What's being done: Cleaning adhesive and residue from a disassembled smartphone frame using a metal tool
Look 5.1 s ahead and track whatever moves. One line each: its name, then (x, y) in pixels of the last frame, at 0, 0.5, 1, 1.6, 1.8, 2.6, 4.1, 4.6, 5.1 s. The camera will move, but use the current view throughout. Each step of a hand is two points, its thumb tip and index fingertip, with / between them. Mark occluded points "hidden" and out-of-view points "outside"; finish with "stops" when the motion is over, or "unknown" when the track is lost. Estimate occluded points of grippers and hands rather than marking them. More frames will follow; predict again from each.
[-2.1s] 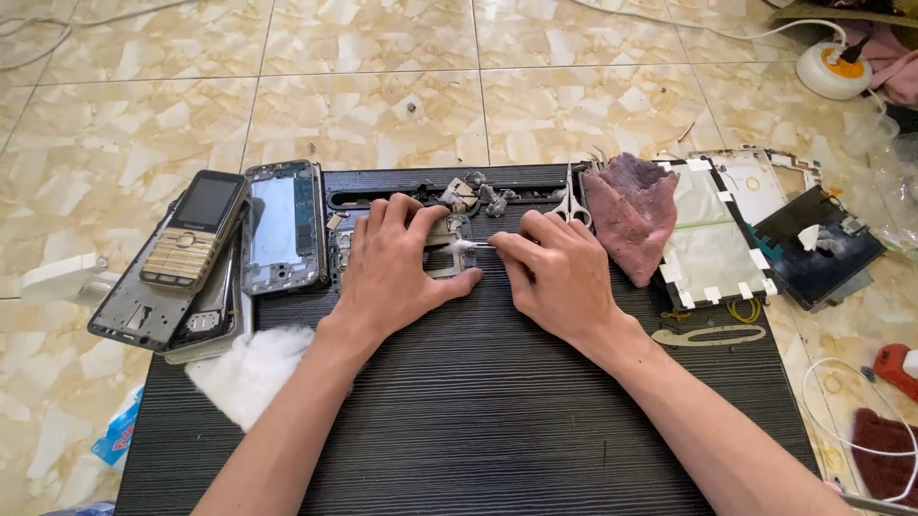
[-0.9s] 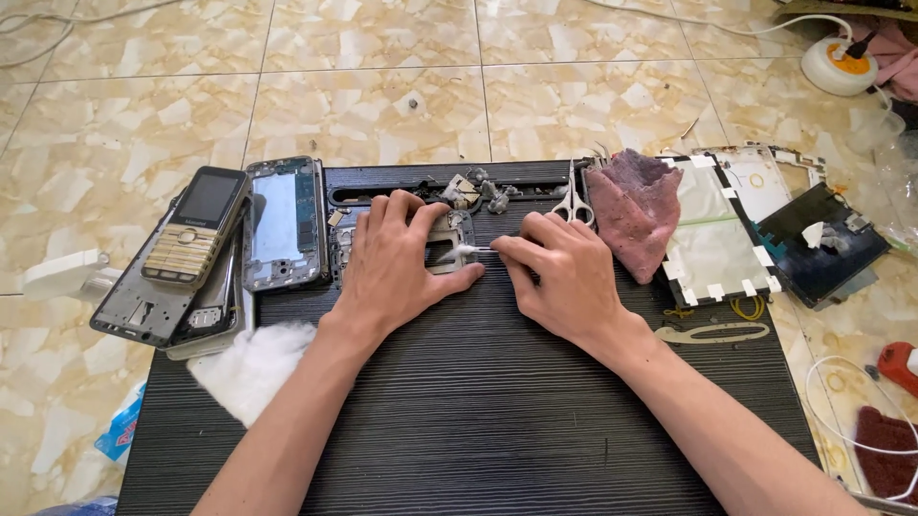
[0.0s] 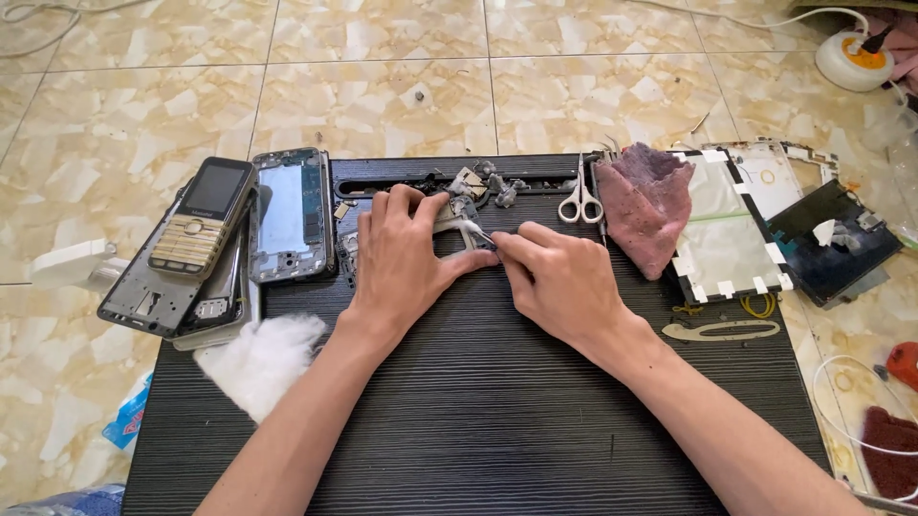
small cotton wad: (469, 226) (469, 226) (470, 228) (472, 232) (477, 243) (482, 236) (470, 249) (471, 225) (470, 238)
left hand: (493, 259)/(444, 201) (483, 257)/(458, 195) (480, 254)/(463, 208) (486, 256)/(456, 196) (487, 255)/(456, 197) (486, 258)/(459, 199) stops

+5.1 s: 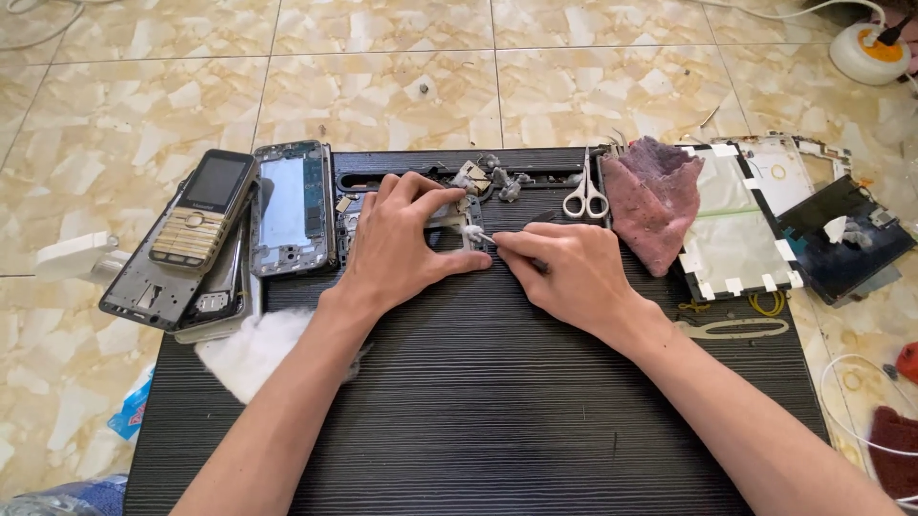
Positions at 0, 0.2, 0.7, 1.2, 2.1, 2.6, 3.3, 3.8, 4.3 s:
metal tweezers: (511, 249) (510, 235) (507, 233) (512, 227) (503, 228) (510, 204) (341, 237) (361, 233) (360, 232)
small cotton wad: (472, 232) (473, 219) (471, 213) (473, 206) (465, 210) (470, 187) (308, 249) (321, 250) (319, 250)
left hand: (488, 263)/(459, 200) (488, 269)/(463, 204) (488, 268)/(461, 204) (489, 269)/(462, 202) (490, 272)/(461, 197) (490, 270)/(456, 194) (398, 193)/(371, 200) (435, 196)/(403, 189) (464, 228)/(436, 202)
right hand: (509, 245)/(490, 245) (506, 231)/(488, 231) (503, 228)/(487, 229) (510, 221)/(494, 224) (501, 224)/(485, 221) (507, 203)/(491, 200) (340, 238)/(344, 233) (375, 245)/(372, 231) (368, 239)/(370, 229)

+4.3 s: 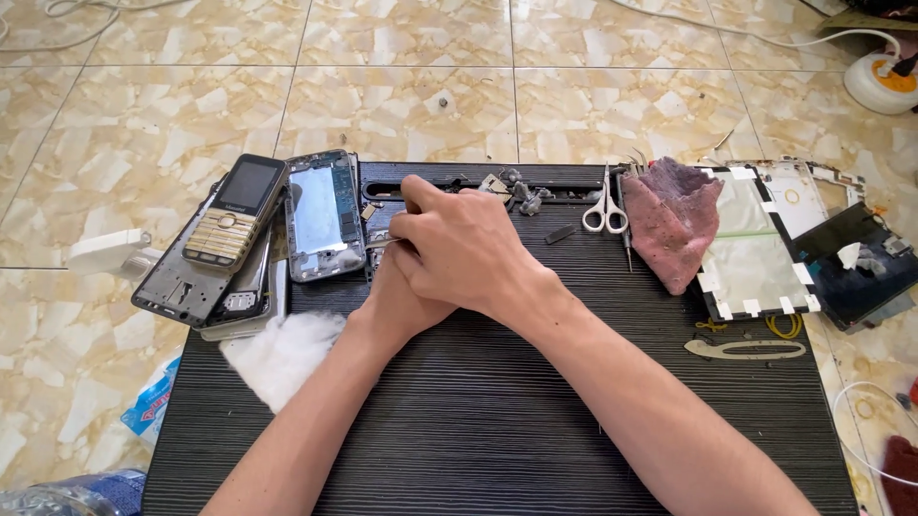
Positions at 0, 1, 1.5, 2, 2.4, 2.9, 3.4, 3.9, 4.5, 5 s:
metal tweezers: (389, 241) (562, 235) (593, 220) (577, 227) (578, 227) (576, 227) (576, 230) (575, 234) stops
small cotton wad: (349, 257) (520, 179) hidden hidden hidden hidden hidden hidden hidden hidden
left hand: (484, 241)/(458, 214) (509, 276)/(493, 206) (517, 277)/(492, 208) (520, 284)/(490, 201) (499, 269)/(491, 200) (486, 269)/(500, 201) (491, 270)/(495, 208) (486, 272)/(494, 212) stops
right hand: (397, 248)/(398, 238) (560, 215)/(539, 205) (559, 206)/(544, 199) (545, 231)/(542, 211) (545, 238)/(545, 218) (542, 239)/(559, 233) (534, 240)/(558, 236) (529, 242)/(555, 238) stops

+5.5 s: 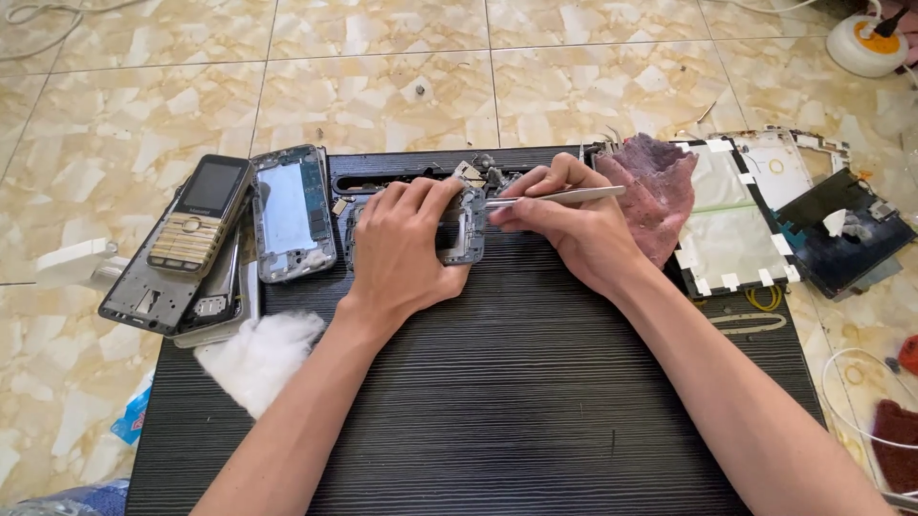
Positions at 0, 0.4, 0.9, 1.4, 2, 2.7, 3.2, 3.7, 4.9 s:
grey smartphone mid-frame: (422, 229) (434, 217) (433, 220) (438, 218) (448, 221) stops
metal tweezers: (555, 196) (531, 190) (498, 212) hidden hidden hidden hidden hidden hidden
left hand: (456, 253)/(462, 187) (438, 214)/(451, 154) (439, 218)/(453, 164) (436, 222)/(458, 160) (462, 234)/(470, 157) (452, 211)/(460, 170) (434, 213)/(459, 174) (434, 212)/(460, 177) (440, 213)/(458, 182)
right hand: (517, 205)/(538, 198) (544, 204)/(487, 176) (495, 218)/(478, 216) (475, 217)/(458, 214) (485, 219)/(464, 221) (475, 219)/(451, 214) (476, 219)/(452, 216) (477, 217)/(453, 213) (475, 228)/(454, 232)

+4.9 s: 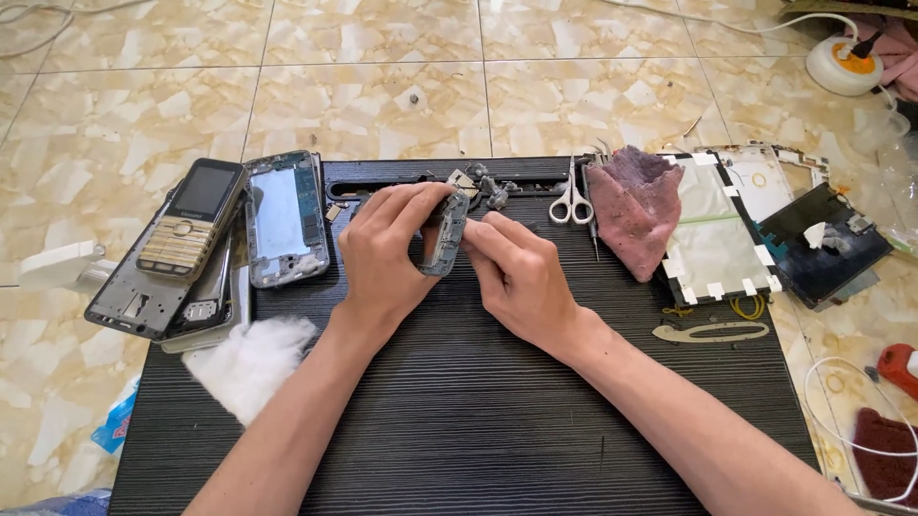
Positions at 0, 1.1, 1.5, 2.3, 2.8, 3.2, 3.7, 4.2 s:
grey smartphone mid-frame: (438, 234) (439, 235) (438, 236) (439, 238) (438, 240) (438, 241) (440, 244) (397, 203)
left hand: (433, 221)/(452, 190) (431, 223)/(451, 191) (431, 224)/(448, 193) (431, 225)/(450, 195) (432, 224)/(452, 194) (430, 227)/(452, 197) (430, 227)/(455, 197) (409, 183)/(421, 145)
right hand: (468, 235)/(448, 238) (470, 233)/(450, 235) (466, 235)/(449, 239) (465, 239)/(447, 249) (467, 236)/(451, 246) (464, 243)/(448, 252) (466, 251)/(458, 263) (465, 233)/(449, 220)

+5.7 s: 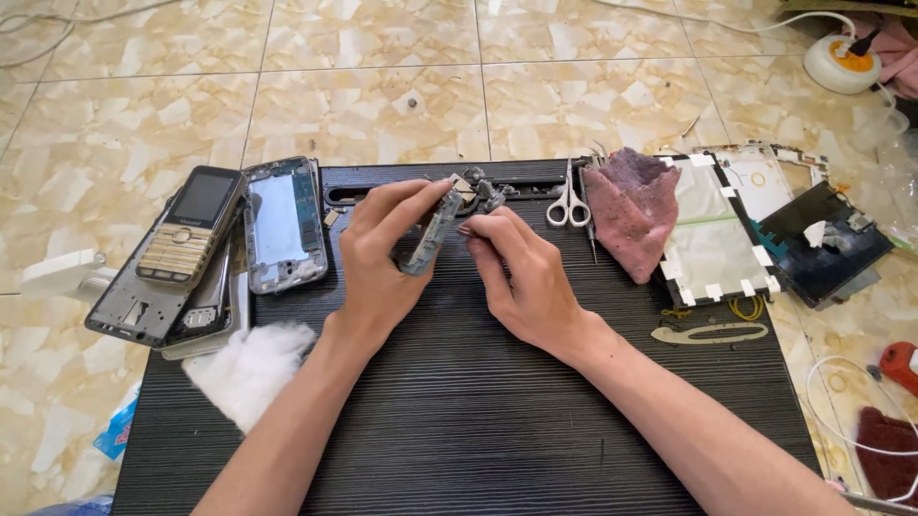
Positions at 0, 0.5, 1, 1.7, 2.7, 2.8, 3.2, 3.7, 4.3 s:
left hand: (438, 219)/(450, 183) (428, 222)/(454, 190) (436, 220)/(460, 194) (436, 227)/(456, 203) (434, 231)/(454, 208) (433, 231)/(455, 207) (432, 233)/(460, 200) (422, 223)/(448, 195) (423, 223)/(449, 195)
right hand: (475, 236)/(457, 227) (470, 236)/(456, 229) (475, 235)/(461, 227) (468, 244)/(456, 245) (463, 245)/(455, 250) (465, 244)/(456, 249) (462, 245)/(448, 241) (451, 256)/(437, 256) (458, 250)/(446, 264)

